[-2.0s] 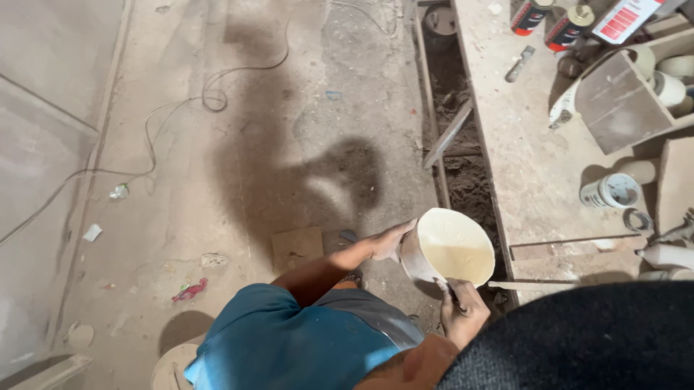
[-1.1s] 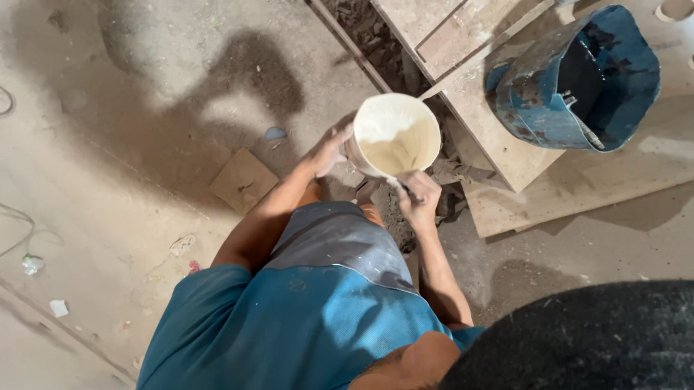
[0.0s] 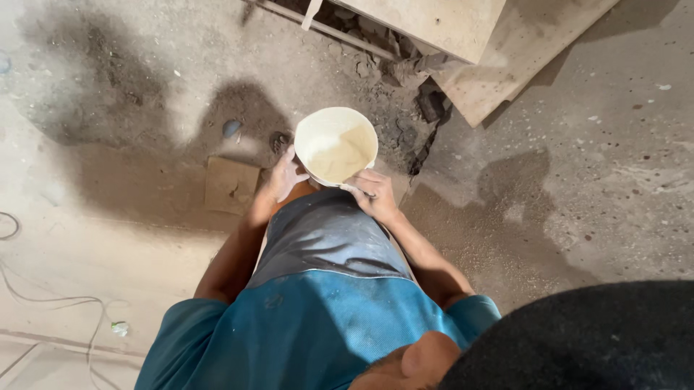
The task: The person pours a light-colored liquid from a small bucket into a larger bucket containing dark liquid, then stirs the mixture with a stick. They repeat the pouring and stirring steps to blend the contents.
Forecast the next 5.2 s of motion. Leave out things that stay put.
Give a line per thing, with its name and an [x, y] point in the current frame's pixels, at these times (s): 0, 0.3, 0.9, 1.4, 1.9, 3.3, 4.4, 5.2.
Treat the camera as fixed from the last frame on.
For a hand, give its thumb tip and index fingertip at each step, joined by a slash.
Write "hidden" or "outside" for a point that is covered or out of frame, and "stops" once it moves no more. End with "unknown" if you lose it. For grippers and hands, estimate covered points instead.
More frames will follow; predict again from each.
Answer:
small white plastic bucket: [335, 146] [360, 145] [362, 135] [280, 119] [250, 69] [253, 38] [139, 8] outside
left hand: [290, 145]/[303, 135] [316, 142]/[323, 129] [323, 136]/[329, 119] [231, 155]/[227, 146] [241, 174]/[230, 163] [245, 172]/[232, 163] [94, 37]/[63, 2] outside
right hand: [348, 186]/[345, 182] [363, 185]/[363, 181] [372, 172]/[374, 169] [301, 139]/[307, 135] [270, 66]/[278, 71] [275, 33]/[282, 46] [200, 56]/[181, 40] outside

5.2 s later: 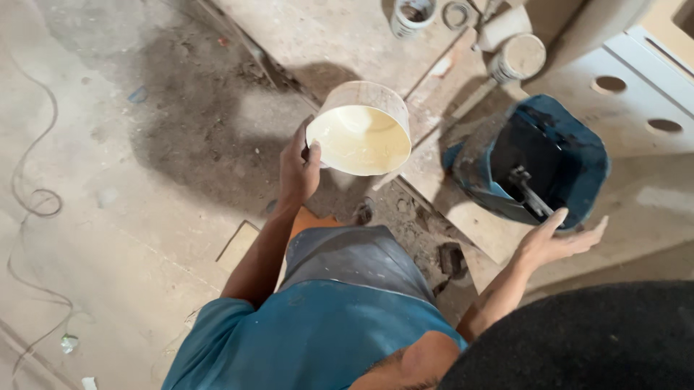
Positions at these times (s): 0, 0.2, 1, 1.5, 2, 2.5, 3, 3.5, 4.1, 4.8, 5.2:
small white plastic bucket: [359, 130] [376, 135] [406, 116] [399, 110] [404, 130] [409, 131] [403, 158] [402, 161] [396, 167] [402, 167] [414, 162]
large blue cut-open container: [531, 163] [531, 163] [529, 151] [518, 124] [530, 125] [520, 130] [511, 134] [512, 136] [501, 137] [508, 136] [526, 141]
metal spray gun with white cup: [530, 192] [530, 192] [530, 192] [549, 143] [555, 142] [549, 141] [547, 147] [545, 148] [536, 152] [542, 150] [549, 162]
left hand: [315, 143]/[312, 118] [337, 140]/[339, 115] [378, 104]/[377, 91] [393, 78]/[396, 78] [416, 84]/[414, 80] [429, 84]/[423, 87] [414, 115]/[411, 120] [414, 116]/[411, 121] [414, 120]/[410, 127] [418, 118]/[414, 126] [408, 118]/[406, 128]
right hand: [563, 210]/[603, 219] [588, 209]/[628, 222] [577, 186]/[588, 183] [589, 121]/[597, 108] [596, 121]/[603, 112] [585, 117]/[589, 105] [581, 122]/[580, 109] [580, 121]/[578, 109] [571, 131]/[568, 110] [577, 125]/[577, 111] [595, 140]/[600, 129]

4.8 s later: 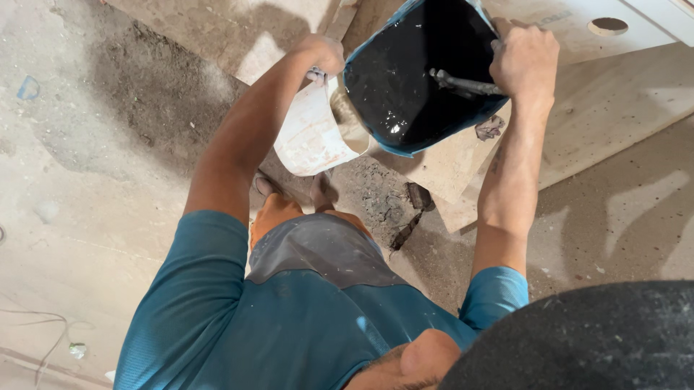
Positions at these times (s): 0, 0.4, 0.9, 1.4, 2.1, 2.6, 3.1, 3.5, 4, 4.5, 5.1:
small white plastic bucket: [323, 126] [334, 119] [269, 99] [252, 128] [213, 234] [213, 241] [279, 138] [249, 162] [239, 193] [209, 163] [200, 160]
large blue cut-open container: [425, 71] [452, 68] [481, 72] [476, 84] stops
metal spray gun with white cup: [461, 83] [477, 89] [493, 112] stops
left hand: [326, 65]/[325, 74] [312, 69]/[315, 80] [211, 102]/[220, 83] [203, 141]/[210, 123] [205, 257]/[198, 248] [205, 261]/[198, 255] [216, 285]/[209, 277] [220, 293]/[212, 287] [211, 296]/[207, 292] [174, 266]/[170, 260] [175, 205]/[162, 182]
right hand: [497, 44]/[495, 25] [524, 54]/[529, 38] [539, 87]/[549, 79] [542, 138]/[574, 130] [229, 263]/[222, 246] [235, 259]/[231, 256] [300, 121]/[300, 125] [270, 139]/[274, 152] [263, 182]/[270, 184] [230, 173]/[238, 167] [242, 184]/[232, 181]

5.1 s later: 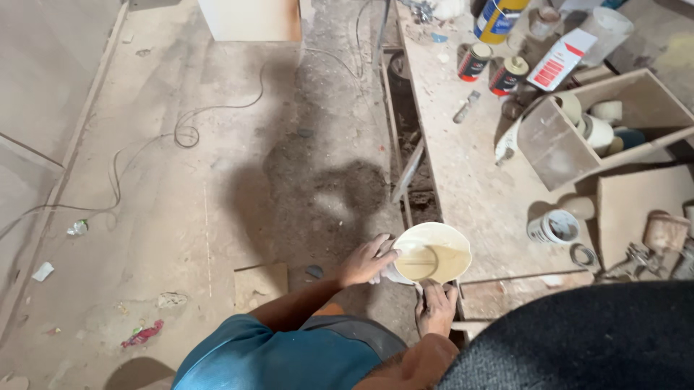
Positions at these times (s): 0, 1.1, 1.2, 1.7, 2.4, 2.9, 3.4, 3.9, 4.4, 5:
small white plastic bucket: [428, 253] [521, 322] [520, 327] [523, 331] [499, 330] [484, 318] [475, 307] [473, 296] stops
left hand: [397, 254]/[391, 238] [477, 297]/[483, 281] [475, 301]/[482, 284] [475, 304]/[488, 287] [466, 311]/[474, 295] [448, 307]/[455, 279] [441, 304]/[445, 275] [440, 297]/[443, 268] [439, 298]/[437, 269] [442, 298]/[444, 269]
right hand: [420, 288]/[421, 280] outside outside outside outside outside outside outside outside outside

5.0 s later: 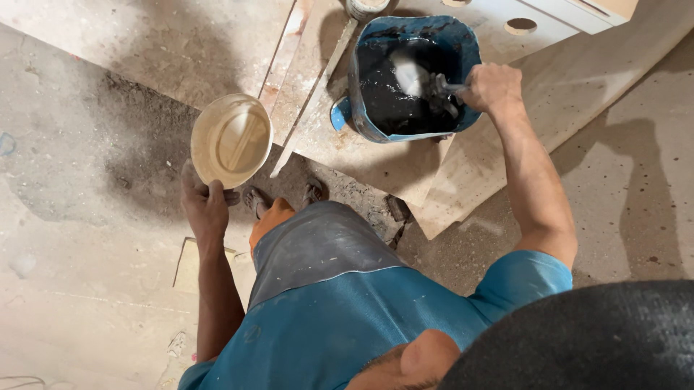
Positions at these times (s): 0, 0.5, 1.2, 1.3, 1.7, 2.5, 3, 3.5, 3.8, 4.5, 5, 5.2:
metal spray gun with white cup: [434, 85] [410, 102] [446, 88] [450, 92] [413, 102] [443, 93] [407, 99] [437, 80] [434, 107] [427, 69] [409, 111] [403, 89]
left hand: [216, 183]/[189, 157] [223, 181]/[197, 157] [215, 169]/[186, 147] [218, 170]/[188, 148] [216, 187]/[186, 167] [220, 174]/[191, 150] [219, 178]/[189, 154] stops
right hand: [458, 93]/[471, 90] [437, 98]/[441, 90] [466, 76]/[469, 71] [469, 79]/[472, 72] [435, 88]/[438, 75] [461, 85]/[469, 72] [431, 82]/[436, 75] [453, 75]/[456, 66] [447, 93]/[446, 84] [446, 58]/[449, 54] [419, 93]/[421, 85] [424, 73]/[432, 60]

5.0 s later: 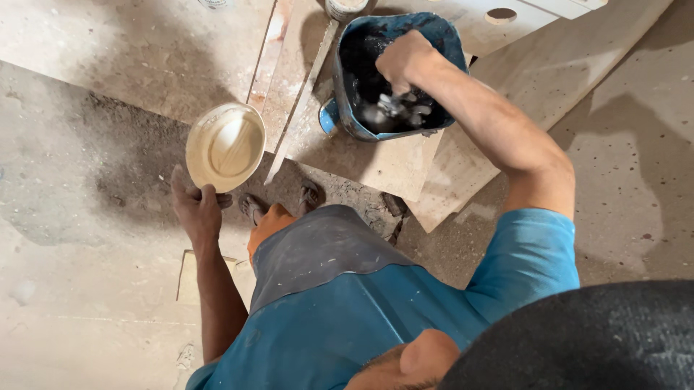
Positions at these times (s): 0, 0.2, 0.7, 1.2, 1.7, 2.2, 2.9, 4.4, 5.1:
metal spray gun with white cup: [395, 107] [387, 86] [426, 88] [384, 83] [423, 84] [386, 93] [423, 101] [390, 92] [422, 98]
left hand: [209, 189]/[176, 168] [206, 189]/[175, 169] [210, 185]/[178, 162] [205, 192]/[171, 172] [210, 188]/[178, 167] [209, 191]/[177, 171] [212, 190]/[181, 167] [207, 185]/[173, 162] [214, 178]/[181, 154]
right hand: [404, 89]/[404, 81] [407, 69]/[414, 55] [432, 70]/[436, 67] [404, 67]/[414, 55] [432, 76]/[435, 70] [404, 74]/[413, 63] [436, 84]/[437, 74] [418, 82]/[419, 69] [445, 96]/[461, 88]

